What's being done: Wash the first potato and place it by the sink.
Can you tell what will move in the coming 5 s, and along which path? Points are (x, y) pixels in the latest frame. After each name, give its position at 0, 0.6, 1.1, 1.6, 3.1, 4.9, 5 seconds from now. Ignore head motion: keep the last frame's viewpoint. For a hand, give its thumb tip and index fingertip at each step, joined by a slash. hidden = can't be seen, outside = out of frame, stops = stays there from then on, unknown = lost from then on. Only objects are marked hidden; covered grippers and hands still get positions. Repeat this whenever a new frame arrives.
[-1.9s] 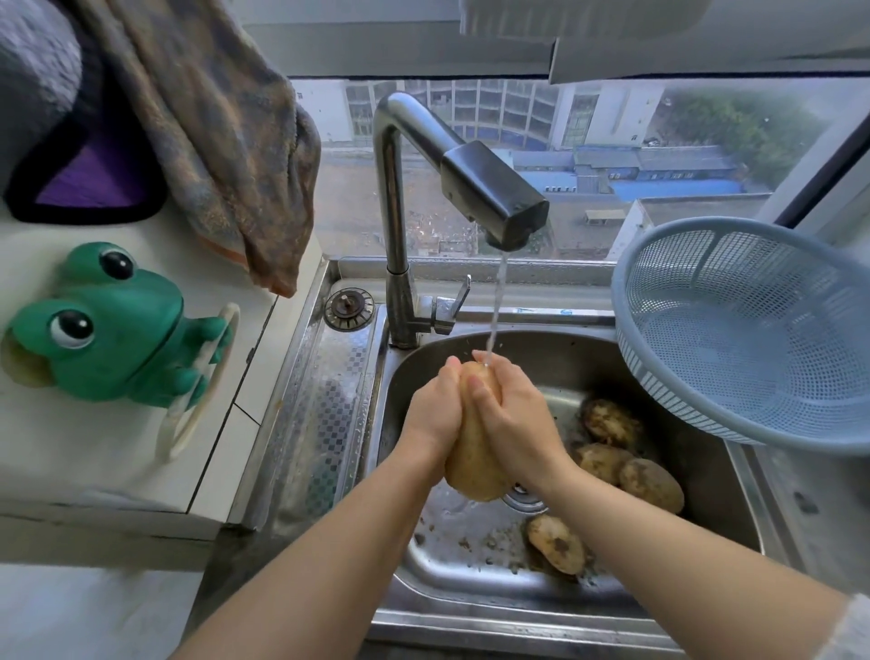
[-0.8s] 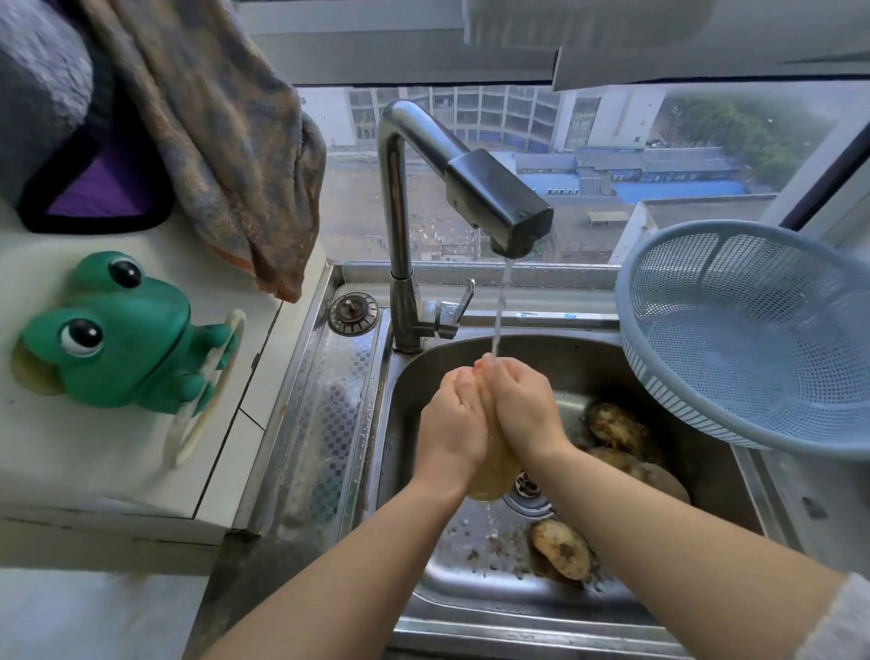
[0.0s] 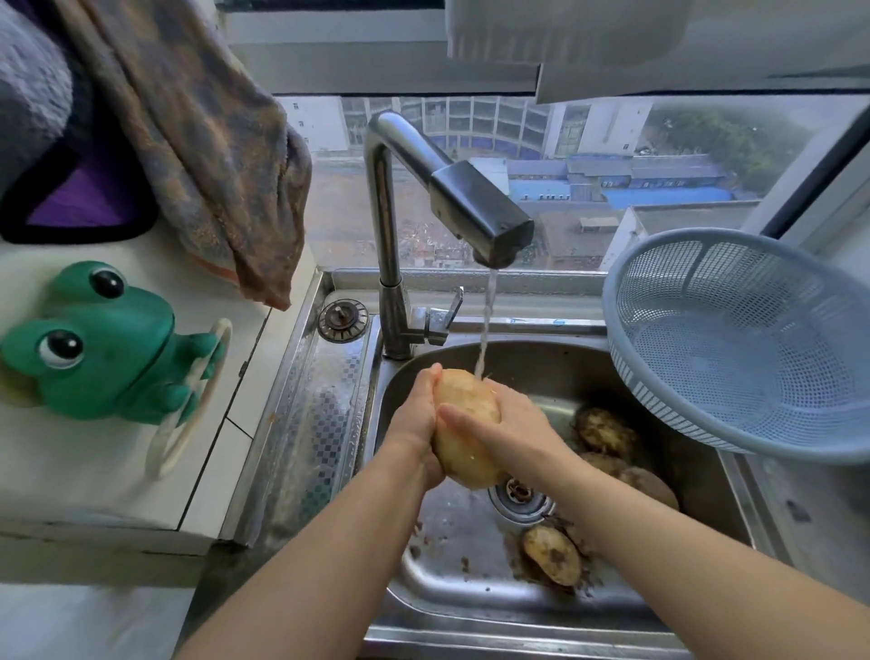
large yellow potato: (469, 427) (484, 426) (508, 414) (494, 420) (490, 456) (454, 454) (462, 458)
left hand: (446, 359)/(467, 397) (452, 377)/(473, 382) (488, 341)/(492, 349) (456, 343)/(475, 348) (466, 394)/(483, 398) (436, 418)/(466, 442) (435, 410)/(463, 433)
right hand: (435, 403)/(472, 377) (444, 449)/(475, 360) (504, 376)/(469, 396) (472, 402)/(462, 382) (441, 436)/(464, 425) (440, 409)/(433, 415) (443, 400)/(433, 415)

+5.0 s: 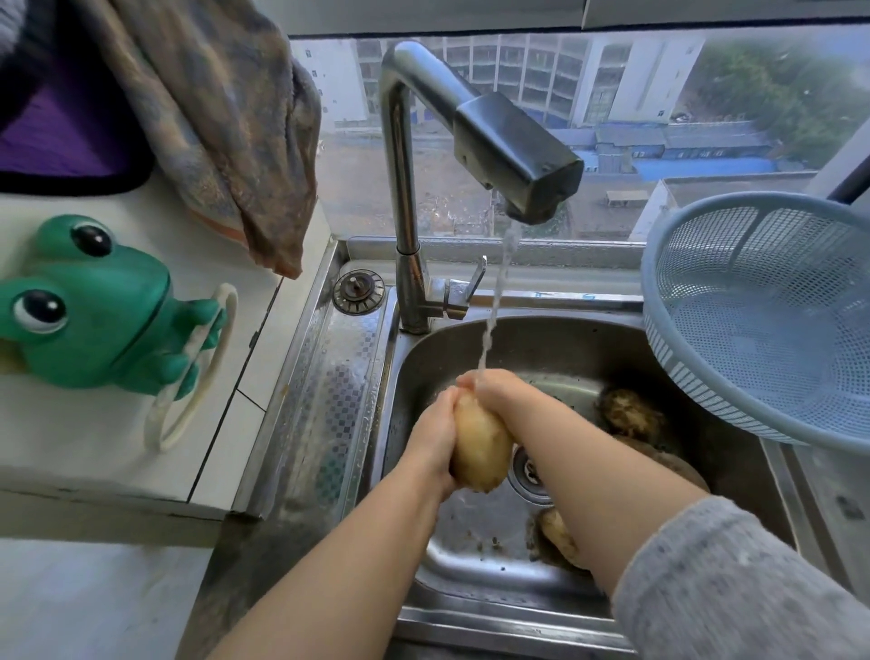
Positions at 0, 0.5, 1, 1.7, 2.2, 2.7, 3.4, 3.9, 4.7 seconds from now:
large yellow potato: (480, 438) (479, 440) (482, 443) (465, 430) (467, 430) (477, 406) (489, 391) (482, 407) (471, 423)
left hand: (453, 388)/(482, 412) (456, 388)/(484, 410) (471, 383)/(491, 385) (451, 379)/(483, 418) (455, 378)/(485, 415) (466, 360)/(496, 394) (470, 338)/(491, 362) (458, 355)/(495, 399) (453, 370)/(479, 416)
right hand: (462, 377)/(450, 392) (469, 380)/(459, 395) (479, 369)/(462, 385) (455, 380)/(427, 387) (450, 400)/(432, 377) (446, 364)/(439, 352) (500, 317)/(477, 339) (478, 338)/(471, 340) (475, 356)/(453, 357)

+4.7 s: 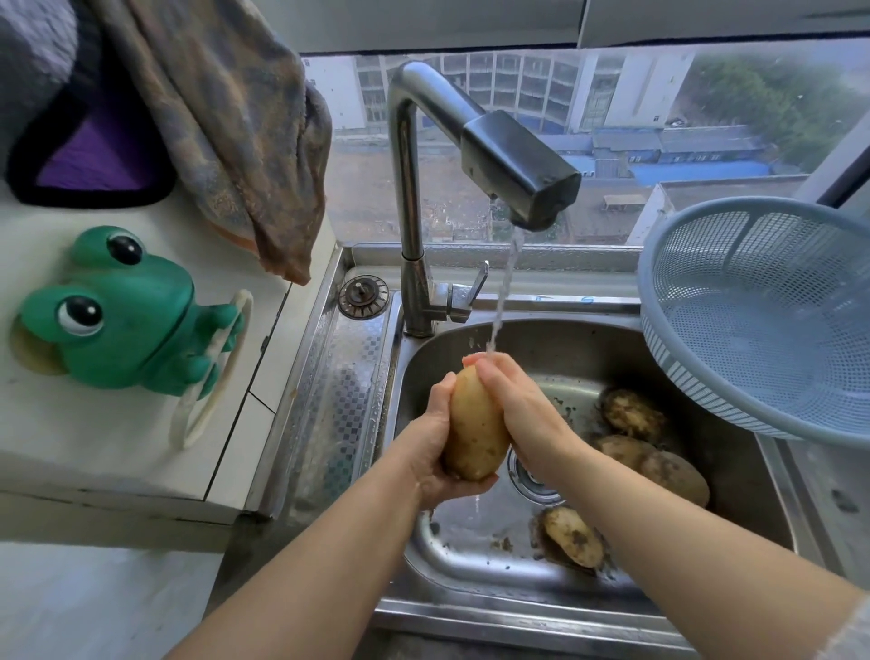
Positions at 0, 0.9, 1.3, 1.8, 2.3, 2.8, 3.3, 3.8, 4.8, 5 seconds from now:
large yellow potato: (476, 422) (478, 391) (480, 382) (475, 383) (470, 385) (469, 385) (481, 378) (474, 375) (483, 368) (493, 369)
left hand: (458, 371)/(483, 416) (472, 346)/(478, 358) (455, 333)/(482, 341) (442, 335)/(491, 356) (436, 337)/(498, 366) (439, 334)/(498, 373) (470, 346)/(472, 344) (450, 345)/(494, 372) (445, 353)/(490, 367) (455, 349)/(497, 358)
right hand: (479, 357)/(457, 359) (493, 338)/(482, 327) (459, 370)/(483, 302) (469, 325)/(465, 298) (444, 436)/(461, 321) (445, 425)/(469, 303) (488, 313)/(480, 309) (459, 340)/(466, 295) (447, 389)/(489, 301) (475, 327)/(495, 302)

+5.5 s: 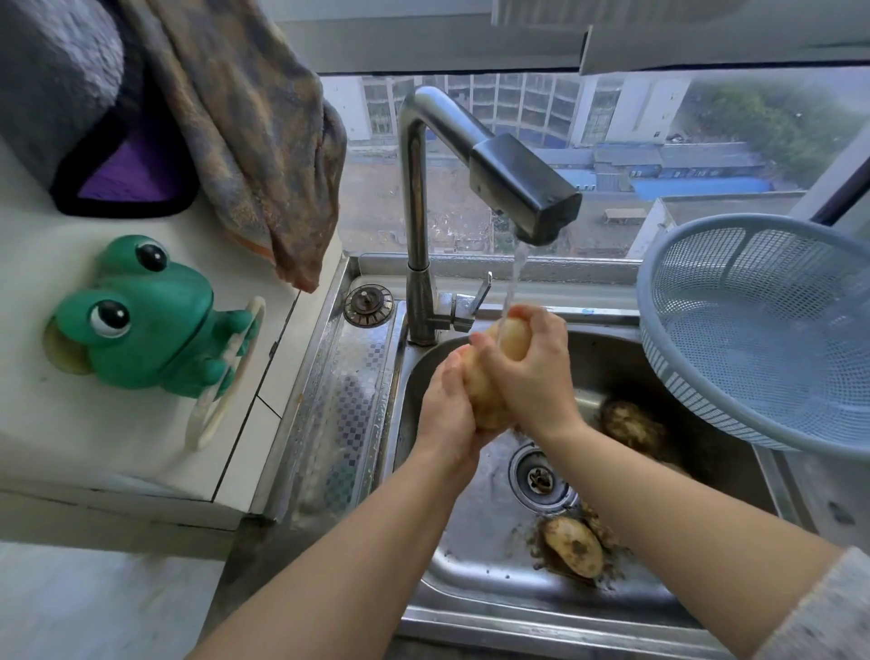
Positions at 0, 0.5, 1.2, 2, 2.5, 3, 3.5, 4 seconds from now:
large yellow potato: (492, 373) (483, 366) (496, 367) (495, 372) (496, 371) (498, 357) (486, 357) (489, 348)
left hand: (457, 352)/(490, 345) (457, 344)/(495, 360) (459, 335)/(505, 350) (457, 337)/(490, 352) (465, 338)/(488, 340) (455, 335)/(511, 359) (471, 341)/(518, 358) (484, 335)/(524, 351)
right hand: (470, 335)/(500, 311) (486, 297)/(488, 309) (475, 326)/(491, 308) (465, 345)/(474, 318) (478, 320)/(482, 316) (482, 315)/(519, 266) (471, 392)/(483, 299) (469, 354)/(478, 287)

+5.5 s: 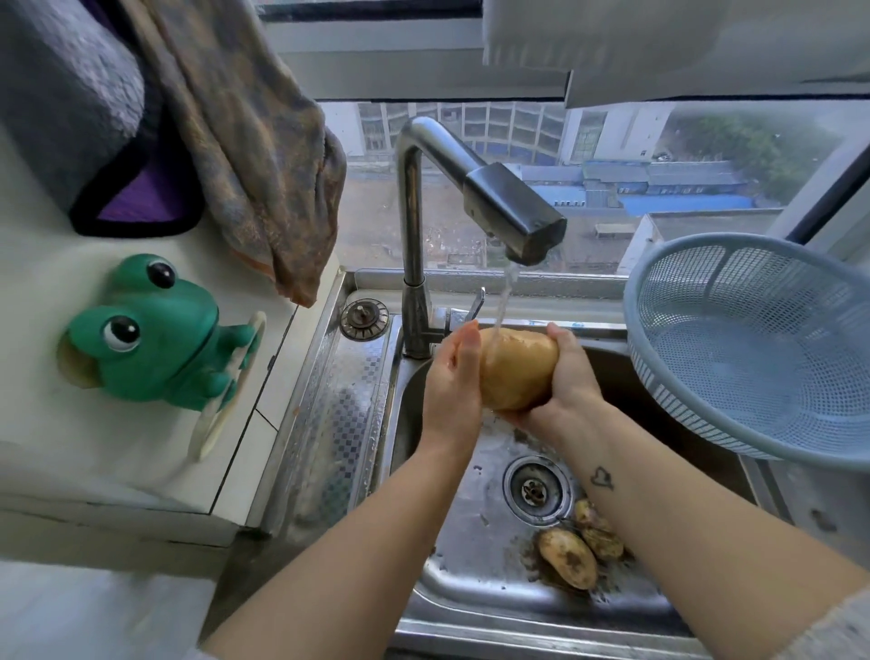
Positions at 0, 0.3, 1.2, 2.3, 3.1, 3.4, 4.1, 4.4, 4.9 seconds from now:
large yellow potato: (514, 369) (495, 368) (521, 388) (516, 412) (518, 419) (513, 431) (514, 442) (510, 442) (445, 428)
left hand: (486, 323)/(483, 322) (499, 350)/(469, 334) (538, 375)/(502, 346) (505, 404)/(506, 352) (465, 371)/(503, 381) (487, 374)/(504, 385) (489, 374)/(500, 393) (480, 391)/(498, 405) (400, 372)/(457, 397)
right hand: (534, 320)/(523, 358) (516, 318)/(523, 351) (548, 350)/(529, 398) (533, 375)/(500, 426) (495, 424)/(500, 372) (488, 451)/(488, 393) (479, 461)/(491, 400) (481, 464)/(494, 390) (419, 366)/(433, 340)

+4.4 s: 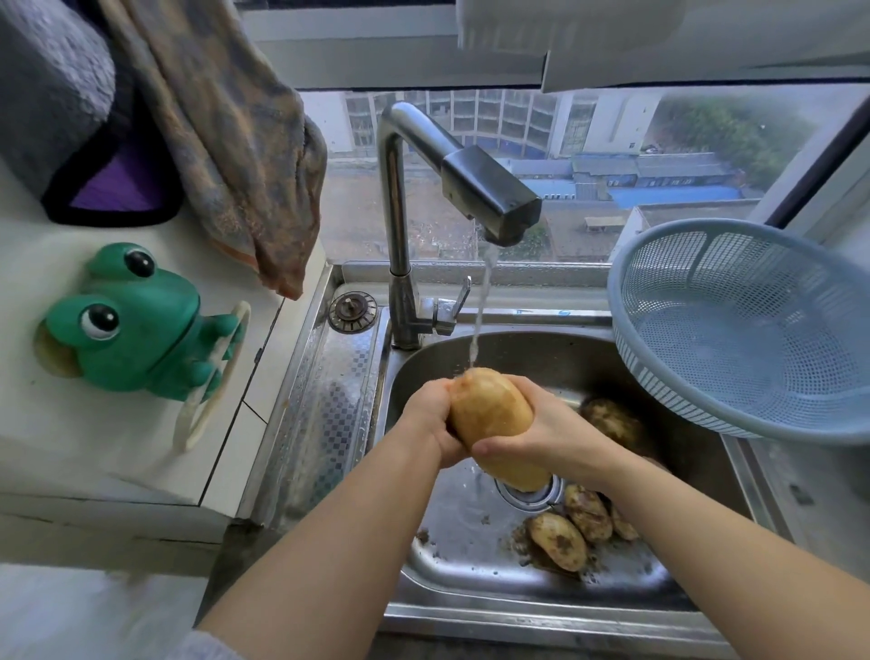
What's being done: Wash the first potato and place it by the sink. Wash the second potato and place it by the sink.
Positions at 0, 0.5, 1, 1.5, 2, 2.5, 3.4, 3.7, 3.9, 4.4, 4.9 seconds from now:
large yellow potato: (498, 427) (432, 414) (432, 420) (512, 362) (504, 392) (525, 384) (419, 445) (333, 392) (343, 380) (337, 392) (337, 392)
left hand: (468, 379)/(487, 393) (387, 361)/(445, 385) (404, 357)/(457, 382) (486, 307)/(501, 332) (451, 371)/(483, 381) (482, 347)/(497, 345) (439, 478)/(389, 400) (365, 406)/(299, 373) (372, 393)/(309, 359) (476, 472)/(473, 446) (475, 485)/(472, 462)
right hand: (468, 448)/(481, 377) (406, 354)/(420, 328) (469, 336)/(436, 341) (508, 311)/(513, 314) (500, 352)/(515, 346) (514, 370)/(541, 349) (401, 438)/(433, 413) (369, 455)/(387, 439) (392, 465)/(401, 457) (545, 509)/(542, 493) (545, 557)/(538, 516)

